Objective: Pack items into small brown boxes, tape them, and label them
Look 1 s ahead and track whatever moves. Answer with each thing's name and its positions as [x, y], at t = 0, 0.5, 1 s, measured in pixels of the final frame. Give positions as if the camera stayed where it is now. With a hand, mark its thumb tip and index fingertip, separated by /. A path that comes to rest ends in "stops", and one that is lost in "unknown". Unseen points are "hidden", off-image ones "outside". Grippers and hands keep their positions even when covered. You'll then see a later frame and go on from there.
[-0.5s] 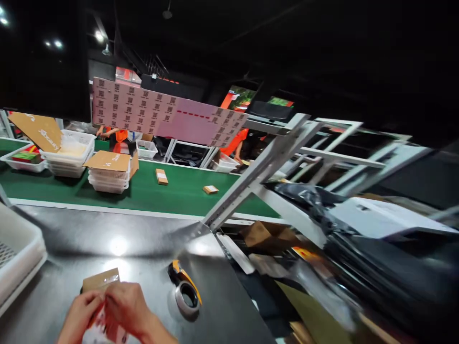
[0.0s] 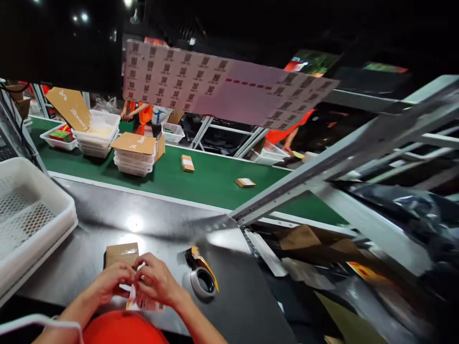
white printed shipping label: [143, 298] [135, 258] [125, 265]
white label backing paper: [126, 290] [98, 294] [97, 309]
left hand: [137, 279]/[133, 278] [93, 281]/[95, 281] [99, 289]/[108, 287]
right hand: [137, 281]/[134, 282] [142, 246]/[145, 243] [130, 254]/[128, 240]

